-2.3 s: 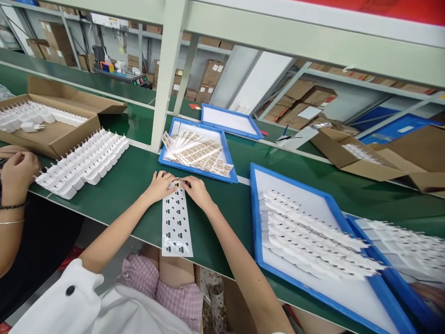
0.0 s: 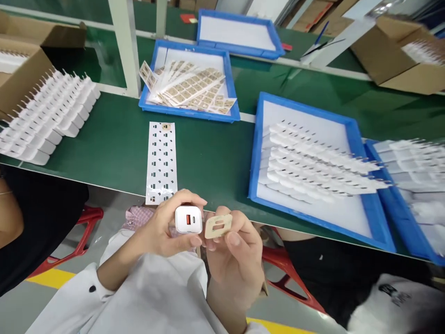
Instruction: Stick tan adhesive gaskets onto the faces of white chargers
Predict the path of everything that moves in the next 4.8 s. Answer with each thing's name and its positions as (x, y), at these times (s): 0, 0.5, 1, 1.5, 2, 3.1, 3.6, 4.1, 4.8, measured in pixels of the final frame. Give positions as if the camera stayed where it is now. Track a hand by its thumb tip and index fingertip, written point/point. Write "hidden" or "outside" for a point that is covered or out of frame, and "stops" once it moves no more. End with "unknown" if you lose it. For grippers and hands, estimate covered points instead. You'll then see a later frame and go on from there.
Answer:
tan adhesive gasket: (218, 225) (271, 214) (228, 206) (200, 228) (198, 227) (200, 224) (201, 224) (196, 217) (194, 211)
white USB charger: (188, 220) (219, 237) (196, 220) (190, 221) (191, 219) (194, 217) (195, 216) (194, 214) (194, 211)
left hand: (201, 243)/(205, 204) (224, 263)/(227, 219) (203, 235)/(210, 211) (189, 235)/(206, 213) (190, 232)/(206, 212) (194, 228)/(210, 213) (200, 226)/(212, 212) (195, 219)/(208, 209) (178, 217)/(202, 207)
right hand: (228, 227)/(223, 244) (263, 222)/(252, 237) (235, 213)/(231, 231) (207, 229)/(208, 249) (205, 230)/(205, 247) (207, 228)/(209, 245) (207, 226)/(210, 244) (204, 222)/(208, 238) (185, 209)/(204, 224)

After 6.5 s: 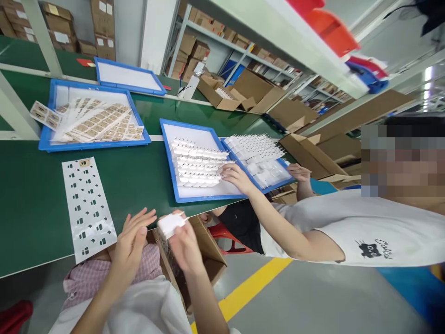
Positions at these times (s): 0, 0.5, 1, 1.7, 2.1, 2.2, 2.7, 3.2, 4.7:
white backing sheet with cutouts: (88, 206) (88, 206) (88, 206) (93, 213) (100, 206) (101, 205) (106, 206) (109, 207) (124, 191)
white USB charger: (171, 224) (236, 183) hidden hidden hidden hidden hidden hidden hidden
tan adhesive gasket: (84, 163) (84, 163) (84, 163) (90, 168) (87, 165) (88, 166) (90, 168) (93, 166) (123, 191)
left hand: (144, 226)/(156, 218) (62, 215)/(74, 207) (76, 194)/(79, 182) (87, 173)/(90, 164) (85, 169)/(89, 164) (85, 169)/(90, 164) (92, 171)/(94, 164) (90, 172)/(94, 163) outside
right hand: (178, 222)/(175, 211) (232, 174)/(234, 178) (234, 157)/(227, 154) (93, 164)/(90, 162) (91, 162)/(89, 159) (90, 162)/(90, 161) (96, 162)/(95, 166) (95, 161)/(94, 162) (125, 190)/(133, 188)

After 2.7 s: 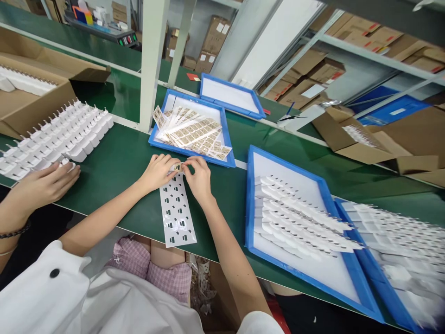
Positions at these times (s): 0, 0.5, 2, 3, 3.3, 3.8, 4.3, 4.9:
white backing sheet with cutouts: (176, 207) (176, 209) (192, 200) stops
tan adhesive gasket: (178, 168) (181, 167) (200, 203) (199, 242) (214, 260) (227, 319) (248, 297) (213, 315)
white USB charger: hidden hidden hidden (81, 178) (151, 226) (201, 311) (204, 299) (199, 305)
left hand: (175, 170)/(178, 164) (173, 170)/(179, 164) (98, 157)/(97, 147) (94, 180)/(87, 171) (144, 242)/(156, 205) outside/(218, 299) outside/(208, 280) outside/(217, 290)
right hand: (184, 165)/(181, 168) (184, 164)/(181, 163) (205, 205)/(206, 204) (206, 244)/(204, 249) (224, 275)/(221, 290) (246, 330)/outside (264, 326)/outside (227, 325)/outside

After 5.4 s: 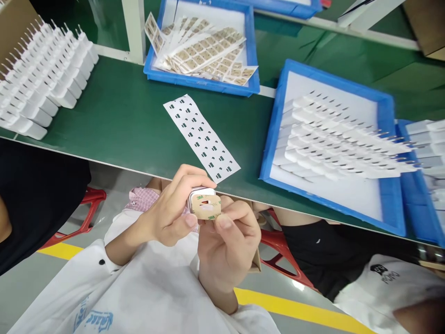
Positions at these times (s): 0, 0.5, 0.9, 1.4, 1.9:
left hand: (205, 229)/(217, 188) (208, 225)/(219, 188) (209, 226)/(220, 188) (210, 220)/(219, 187) (210, 216)/(217, 186)
right hand: (220, 209)/(217, 227) (220, 206)/(219, 224) (221, 205)/(219, 223) (218, 202)/(219, 222) (214, 201)/(216, 217)

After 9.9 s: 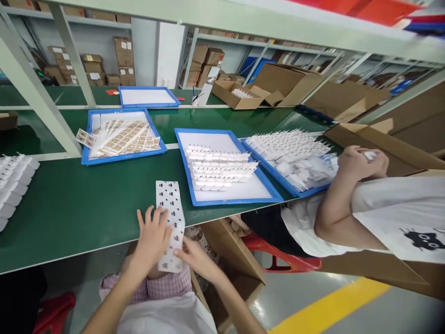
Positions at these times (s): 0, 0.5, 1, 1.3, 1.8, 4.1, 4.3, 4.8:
tan adhesive gasket: hidden hidden hidden hidden hidden (134, 179) (135, 181) (130, 189)
left hand: (168, 226)/(169, 213) (145, 256)/(150, 245) (114, 230)/(120, 223) (118, 219)/(125, 216) (115, 220)/(123, 218) (136, 176)/(134, 179) (134, 173)/(131, 182) (132, 180)/(134, 180)

